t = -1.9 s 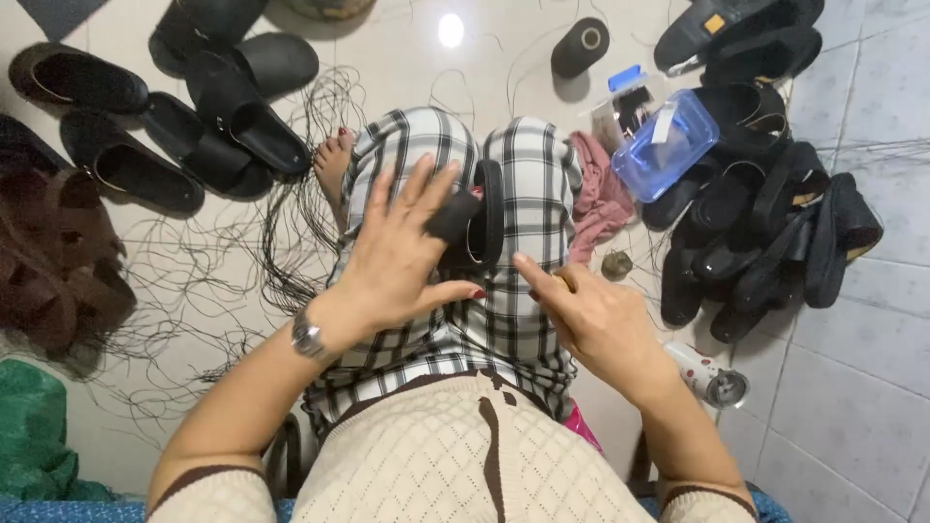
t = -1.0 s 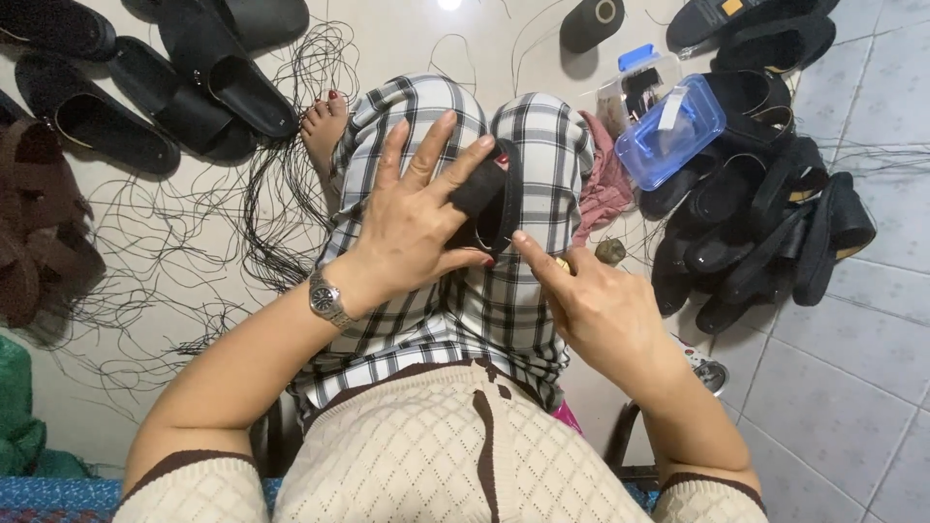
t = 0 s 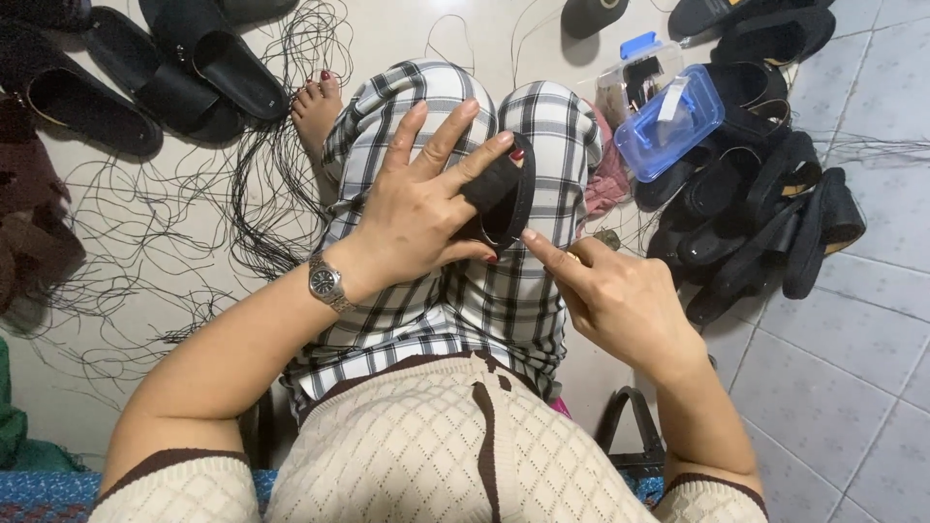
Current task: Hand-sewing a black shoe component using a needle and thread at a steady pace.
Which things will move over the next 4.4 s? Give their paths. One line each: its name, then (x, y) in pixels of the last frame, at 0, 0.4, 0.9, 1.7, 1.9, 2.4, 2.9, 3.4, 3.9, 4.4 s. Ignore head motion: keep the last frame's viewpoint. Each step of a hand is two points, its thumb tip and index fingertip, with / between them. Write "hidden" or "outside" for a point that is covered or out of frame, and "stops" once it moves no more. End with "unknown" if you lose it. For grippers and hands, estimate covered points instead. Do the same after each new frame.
black slide sandal: (509, 198) (510, 195) (511, 198) (506, 191) (507, 190) (505, 211) stops
wooden-handled sewing awl: (571, 257) (566, 261) (569, 263) (581, 252) (588, 256) (584, 297) (533, 279) (526, 262) (547, 280) (579, 304)
black sewing thread strand: hidden hidden hidden hidden hidden (468, 247) (482, 271) (479, 245) (483, 264) (508, 289)
left hand: (493, 259)/(460, 218) (495, 252)/(463, 216) (495, 255)/(468, 214) (488, 250)/(465, 211) (489, 247)/(458, 210) (437, 276)/(420, 291) (450, 326)/(457, 306) (463, 248)/(460, 226) (457, 270)/(461, 250) (482, 272)/(485, 237)
right hand: (565, 273)/(528, 230) (560, 268)/(527, 226) (542, 279)/(529, 236) (530, 264)/(517, 234) (531, 262)/(516, 232) (531, 208)/(530, 140) (523, 304)/(517, 264) (521, 270)/(512, 258) (533, 292)/(514, 275) (519, 297)/(519, 290)

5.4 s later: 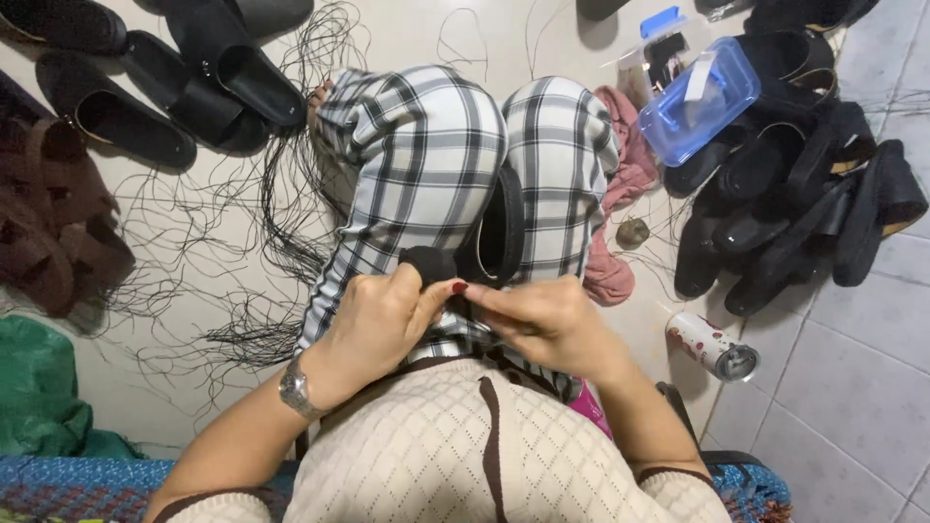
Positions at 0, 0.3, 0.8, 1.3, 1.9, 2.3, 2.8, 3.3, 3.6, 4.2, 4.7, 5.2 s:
black slide sandal: (496, 227) (496, 227) (496, 227) (496, 227) (496, 227) (496, 227) (487, 233) (483, 227) (485, 228) (484, 223) (484, 204) (484, 204)
wooden-handled sewing awl: (509, 327) (528, 314) (559, 293) (546, 279) (507, 414) (563, 275) (561, 269) (552, 274) (559, 277) (552, 272) (537, 278) (527, 273)
black sewing thread strand: (465, 288) (574, 275) (491, 284) (501, 256) (479, 340) hidden hidden hidden hidden hidden (467, 260) (491, 274)
left hand: (452, 286)/(418, 307) (362, 255)/(328, 281) (433, 280)/(421, 290) (477, 216)/(499, 237) (469, 289)/(497, 315) (172, 105)/(116, 109) (491, 222)/(461, 201) (508, 218)/(494, 179) (504, 227)/(484, 176) (502, 221)/(486, 173) (452, 267)/(416, 285) (474, 309)/(486, 289)
right hand: (483, 316)/(472, 302) (769, 301)/(760, 298) (513, 290)/(516, 251) (504, 259)/(506, 270) (468, 414)/(461, 402) (554, 285)/(522, 252) (562, 277)/(519, 247) (557, 294)/(520, 248) (556, 293)/(528, 253) (531, 286)/(513, 251) (534, 286)/(519, 264) (532, 283)/(524, 266)

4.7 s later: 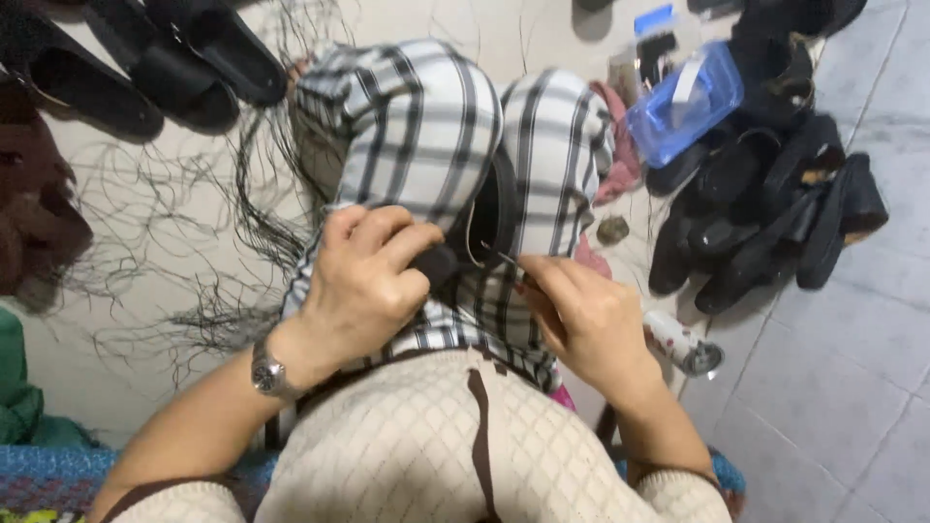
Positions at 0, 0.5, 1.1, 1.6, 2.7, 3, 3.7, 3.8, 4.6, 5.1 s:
black slide sandal: (490, 215) (490, 215) (490, 215) (490, 215) (490, 215) (490, 215) (490, 215) (490, 215) (500, 192) (488, 199)
wooden-handled sewing awl: (535, 280) (523, 273) (615, 331) (580, 298) (497, 332) (787, 335) (557, 289) (556, 283) (523, 269) (532, 404)
black sewing thread strand: (465, 259) (491, 275) (530, 291) (511, 283) (451, 279) (606, 263) (500, 271) (503, 256) (489, 235) hidden
left hand: (449, 265)/(411, 281) (472, 311)/(485, 290) (476, 278)/(417, 282) (486, 262)/(450, 274) (435, 287)/(437, 294) (253, 165)/(210, 229) (474, 236)/(461, 278) (482, 218)/(489, 241) (470, 260)/(459, 272) (337, 234)/(345, 161)
right hand: (529, 287)/(516, 264) (527, 283)/(520, 266) (601, 347)/(584, 292) (517, 300)/(544, 318) (467, 289)/(454, 278) (824, 286)/(804, 292) (508, 273)/(510, 278) (508, 263)/(508, 272) (506, 221)/(526, 162) (528, 408)/(490, 381)

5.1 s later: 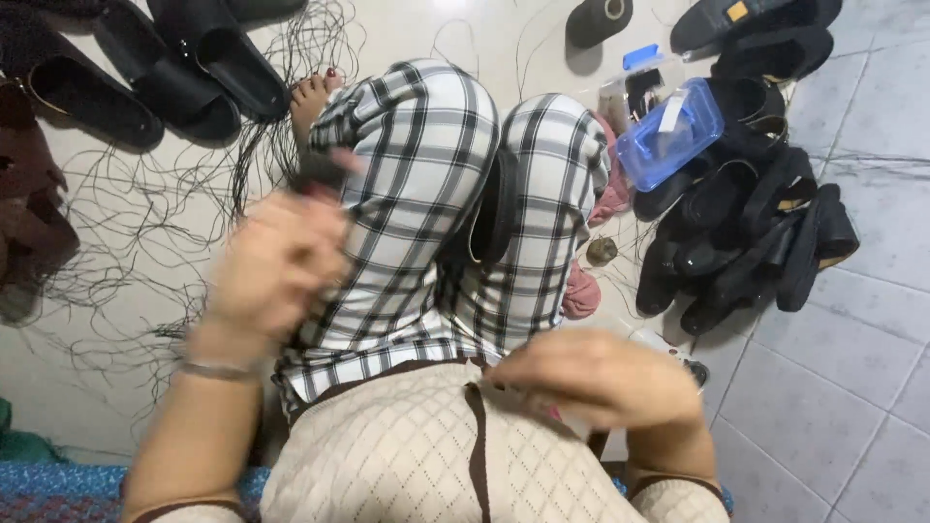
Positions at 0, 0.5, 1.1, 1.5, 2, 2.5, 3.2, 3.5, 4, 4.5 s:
wooden-handled sewing awl: (541, 395) (554, 267) (535, 269) (540, 270) (551, 272) (576, 291) (576, 291) (576, 291) (576, 291) (532, 269)
left hand: (345, 238)/(356, 169) (432, 201)/(366, 216) (513, 226)/(491, 164) (511, 231)/(486, 163) (511, 224)/(502, 155) (486, 483)/(447, 443) (509, 450)/(526, 288) (515, 442)/(489, 263) (481, 304)/(445, 274) (465, 293)/(475, 279)
right hand: (530, 409)/(491, 384) (549, 278)/(519, 244) (545, 288)/(517, 243) (542, 285)/(521, 245) (521, 275)/(519, 238) (506, 447)/(498, 412) (495, 331)/(502, 326) (493, 340)/(495, 325) (511, 332)/(506, 355) (526, 276)/(524, 259)

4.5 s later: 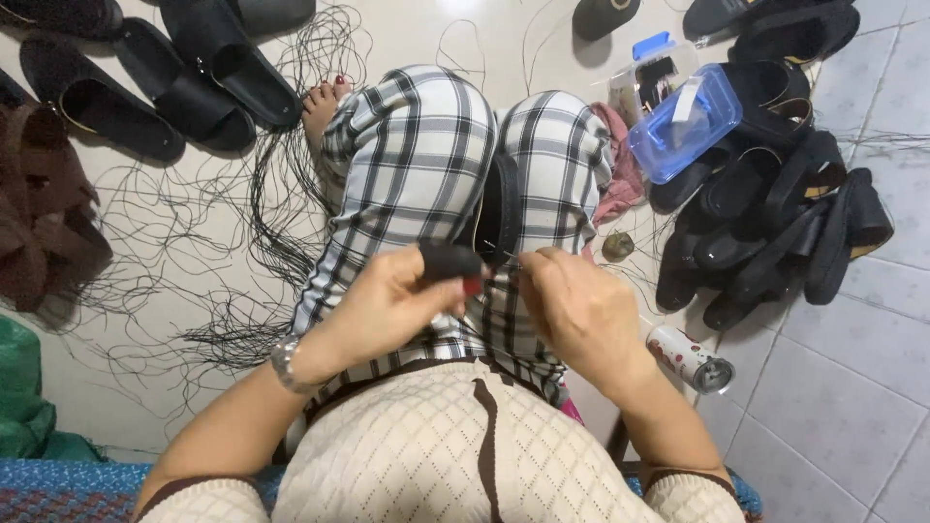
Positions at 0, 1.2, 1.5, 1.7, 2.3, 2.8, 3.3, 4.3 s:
wooden-handled sewing awl: (532, 270) (602, 283) (594, 284) (524, 321) (535, 303) (544, 286) (535, 272) (575, 277)
black sewing thread strand: (497, 270) (530, 271) (515, 269) (470, 279) (478, 280) (487, 281) (495, 235) hidden
left hand: (466, 295)/(476, 281) (493, 259)/(467, 259) (467, 269)/(442, 278) (451, 280)/(435, 295) (160, 115)/(114, 144) (460, 258)/(438, 293) (473, 193)/(500, 206) (188, 159)/(179, 155)
right hand: (530, 277)/(527, 260) (556, 271)/(557, 278) (548, 283)/(539, 281) (503, 309)/(484, 288) outside/(927, 310) (503, 276)/(510, 272) (499, 244)/(500, 254) (558, 291)/(532, 257)

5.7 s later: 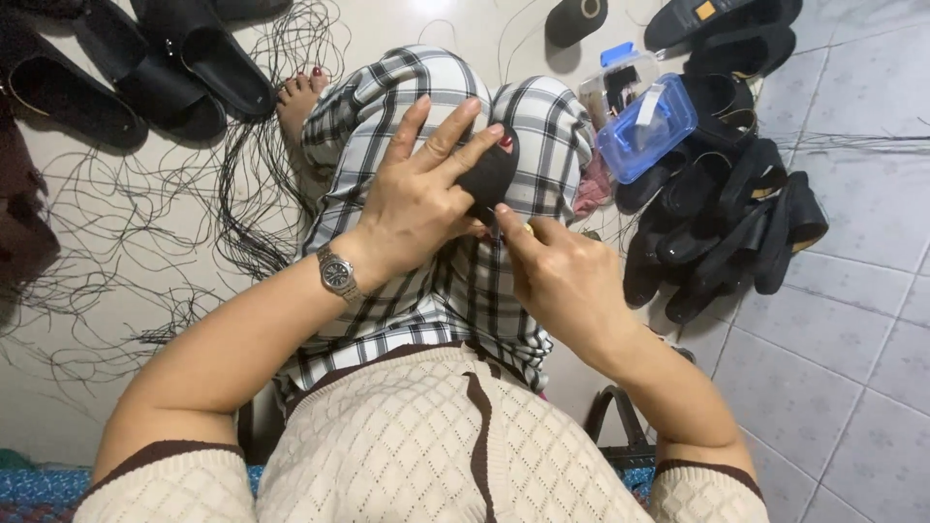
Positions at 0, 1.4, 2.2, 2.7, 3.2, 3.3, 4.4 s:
wooden-handled sewing awl: (535, 240) (572, 298) (568, 277) (521, 286) (864, 307) (815, 293) (539, 327)
black sewing thread strand: hidden (512, 254) (516, 249) (470, 247) hidden hidden (493, 283)
left hand: (486, 224)/(458, 207) (480, 240)/(473, 220) (488, 243)/(476, 235) (455, 245)/(437, 269) (195, 106)/(173, 95) (285, 128)/(284, 88) (480, 221)/(489, 249)
right hand: (516, 241)/(503, 207) (538, 299)/(539, 258) (532, 258)/(555, 286) (493, 275)/(477, 260) (855, 264)/(858, 280) (815, 262)/(850, 238) (492, 319)/(486, 317)

